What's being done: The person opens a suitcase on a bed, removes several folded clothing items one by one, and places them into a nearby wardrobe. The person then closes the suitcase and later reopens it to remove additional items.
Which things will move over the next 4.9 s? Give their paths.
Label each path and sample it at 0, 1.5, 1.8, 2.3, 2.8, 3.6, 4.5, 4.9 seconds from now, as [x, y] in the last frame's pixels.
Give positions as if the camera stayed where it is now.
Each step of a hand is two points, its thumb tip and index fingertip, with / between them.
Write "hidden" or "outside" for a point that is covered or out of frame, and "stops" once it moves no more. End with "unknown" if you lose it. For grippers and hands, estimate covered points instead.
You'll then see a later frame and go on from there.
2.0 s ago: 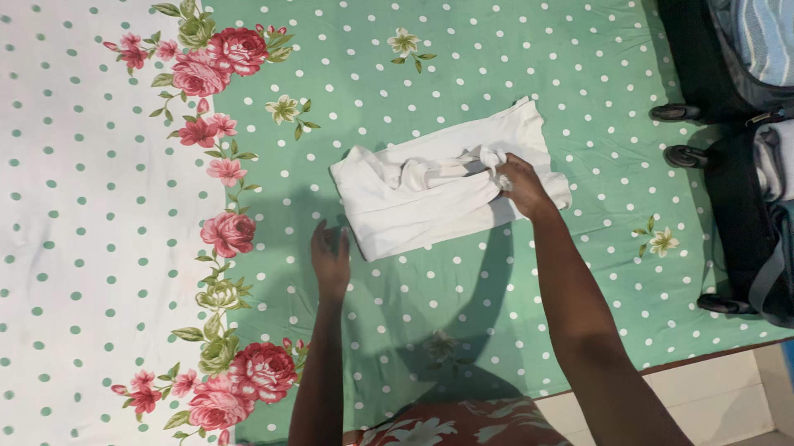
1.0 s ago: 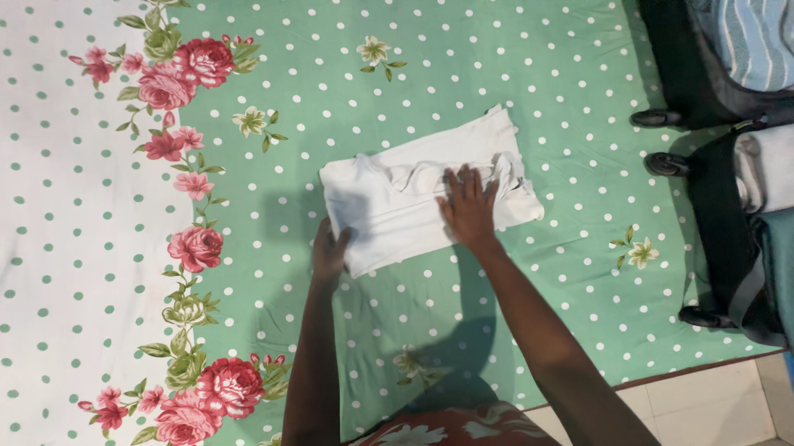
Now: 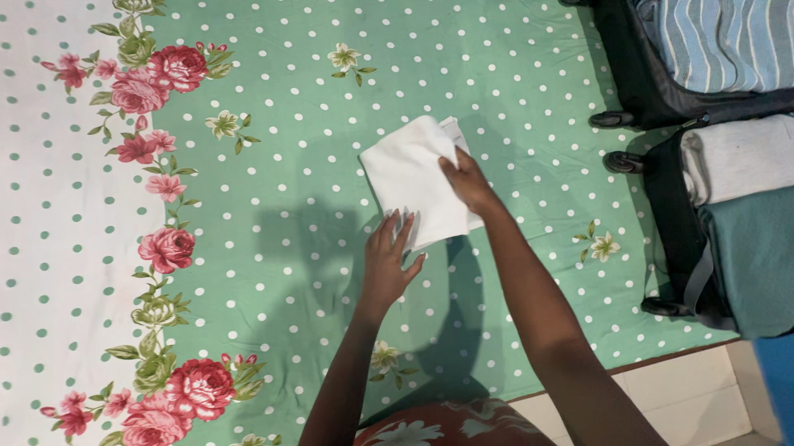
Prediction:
white folded shirt: [419, 181] [427, 170] [421, 177] [437, 241] [431, 249] [423, 242] [464, 279] [580, 323]
left hand: [424, 256]/[411, 215] [408, 193]/[378, 173] [399, 194]/[377, 188] [406, 253]/[411, 253] [404, 259]/[389, 240] [406, 261]/[401, 246] [450, 301]/[452, 278] [556, 373]/[551, 337]
right hand: [441, 161]/[437, 149] [459, 165]/[474, 140] [455, 179]/[462, 171] [475, 233]/[462, 229] [446, 263]/[452, 231] [453, 249]/[466, 235] [503, 292]/[490, 272] [640, 338]/[624, 304]

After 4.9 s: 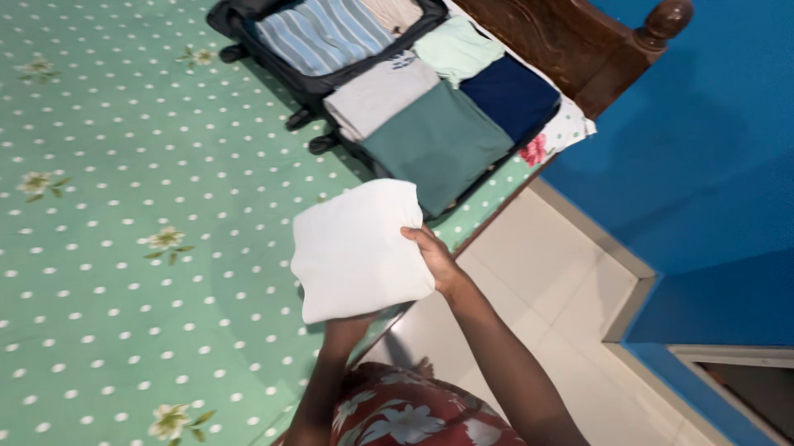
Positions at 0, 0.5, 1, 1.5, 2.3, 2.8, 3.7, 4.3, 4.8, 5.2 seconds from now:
white folded shirt: [360, 250] [466, 218] [485, 123] [477, 76] [472, 47] [472, 54] [484, 38] stops
left hand: [375, 299]/[368, 277] [378, 227]/[409, 217] [431, 146]/[434, 144] [420, 90]/[414, 91] [456, 84]/[429, 64] [449, 91]/[425, 71] [461, 130]/[442, 120] [514, 89]/[501, 83] [494, 79]/[491, 77] [501, 67]/[503, 62]
right hand: [405, 232]/[397, 218] [503, 205]/[485, 194] [511, 117]/[501, 113] [479, 67]/[469, 61] [456, 75]/[447, 51] [452, 81]/[442, 57] [539, 79]/[531, 89] [553, 31]/[553, 22] [533, 42]/[532, 28] [507, 51]/[509, 47]

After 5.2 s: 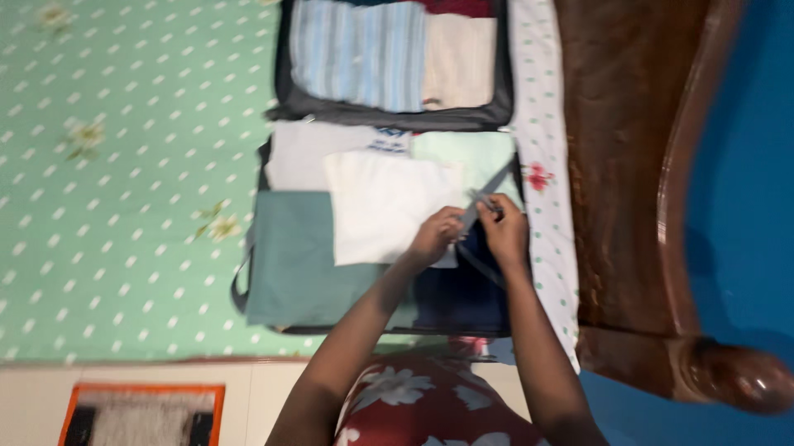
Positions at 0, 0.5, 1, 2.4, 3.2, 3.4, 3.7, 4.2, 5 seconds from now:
black wheeled suitcase: [391, 142] [391, 142] [391, 142] [391, 142] [398, 146] [400, 160] [392, 159] [357, 146] [359, 152]
left hand: [454, 223]/[466, 218] [275, 216]/[259, 196] [247, 202]/[247, 209] [384, 227]/[388, 211] [261, 193]/[262, 198] [275, 212]/[273, 204] [252, 215]/[251, 204] [222, 219]/[219, 216] [218, 209]/[222, 195]
right hand: [481, 209]/[489, 206] [468, 185]/[476, 179] [474, 191]/[487, 180] [392, 207]/[392, 198] [509, 179]/[524, 177] [516, 188]/[529, 181] [505, 185]/[512, 178] [470, 161]/[475, 156] [478, 183]/[483, 178]

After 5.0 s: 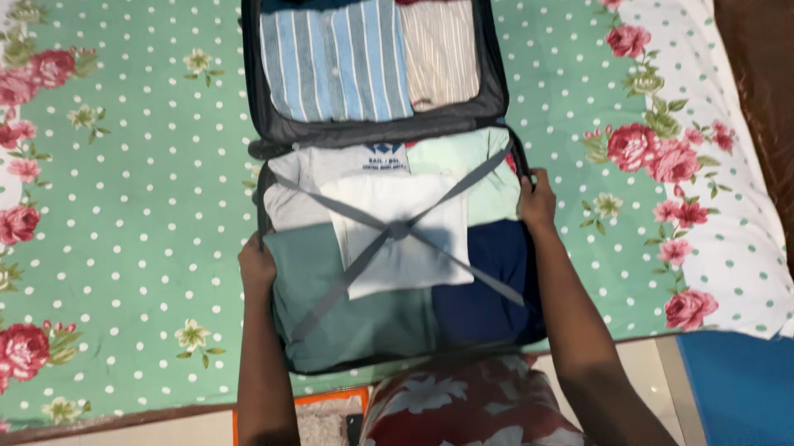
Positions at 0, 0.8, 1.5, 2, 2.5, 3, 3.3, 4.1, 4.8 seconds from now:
black wheeled suitcase: [391, 161] [391, 139] stops
left hand: [261, 242]/[263, 227] [374, 232]/[369, 227] [367, 215]/[364, 208] [355, 203]/[338, 162] [261, 71]/[263, 65] outside outside outside [286, 117]/[291, 112]
right hand: [524, 178]/[529, 171] [388, 222]/[392, 215] [395, 206]/[396, 202] [382, 192]/[388, 165] [434, 60]/[430, 58] outside outside outside [470, 96]/[464, 90]

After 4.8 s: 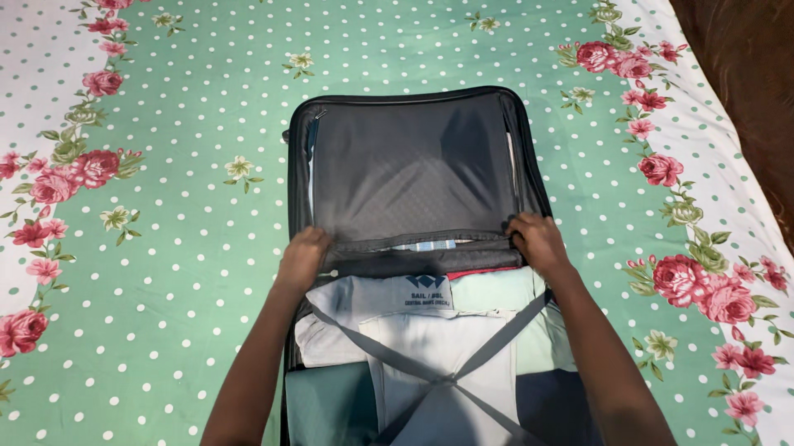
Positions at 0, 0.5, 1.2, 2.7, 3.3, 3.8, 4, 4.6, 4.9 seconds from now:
left hand: [323, 249]/[328, 243] [318, 179]/[322, 178] [318, 121]/[323, 116] [315, 120]/[315, 120] [298, 173]/[301, 169] [339, 239]/[334, 244] [360, 238]/[355, 245] [373, 241]/[374, 233] [420, 248]/[420, 228]
right hand: [517, 239]/[511, 233] [446, 180]/[449, 156] [345, 193]/[342, 155] [346, 189]/[345, 151] [370, 210]/[366, 182] [369, 251]/[371, 229] [361, 252]/[369, 239] [384, 235]/[385, 233] [451, 221]/[458, 224]

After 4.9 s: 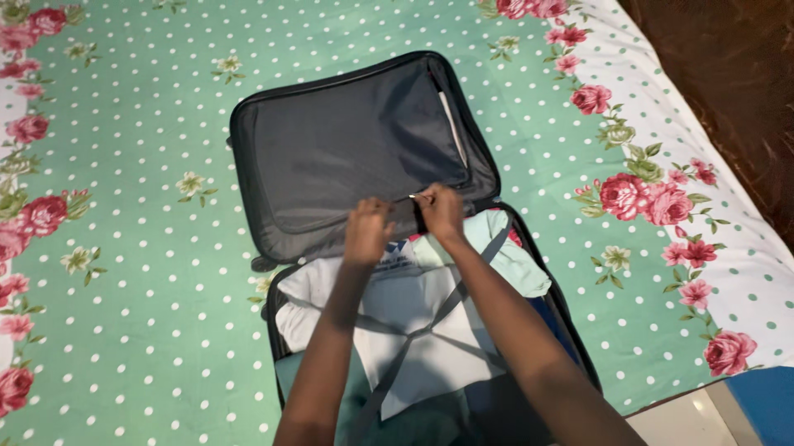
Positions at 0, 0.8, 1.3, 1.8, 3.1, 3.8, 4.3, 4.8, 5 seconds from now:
black wheeled suitcase: [397, 248] [397, 248] [397, 248] [402, 234] [412, 260] [436, 324] [457, 366] [458, 362] [443, 354]
left hand: [393, 226]/[389, 208] [462, 206]/[463, 193] [472, 193]/[468, 181] [295, 131]/[264, 120] [202, 202]/[199, 214] [217, 338]/[227, 328] [255, 390]/[251, 363] [302, 416]/[284, 379] [282, 424]/[291, 400]
right hand: [417, 196]/[424, 198] [464, 122]/[467, 119] [442, 68]/[446, 63] [457, 80]/[465, 90] [573, 64]/[585, 74] [667, 240]/[647, 237] [648, 294]/[645, 278] [609, 336]/[608, 308] [611, 345]/[589, 333]

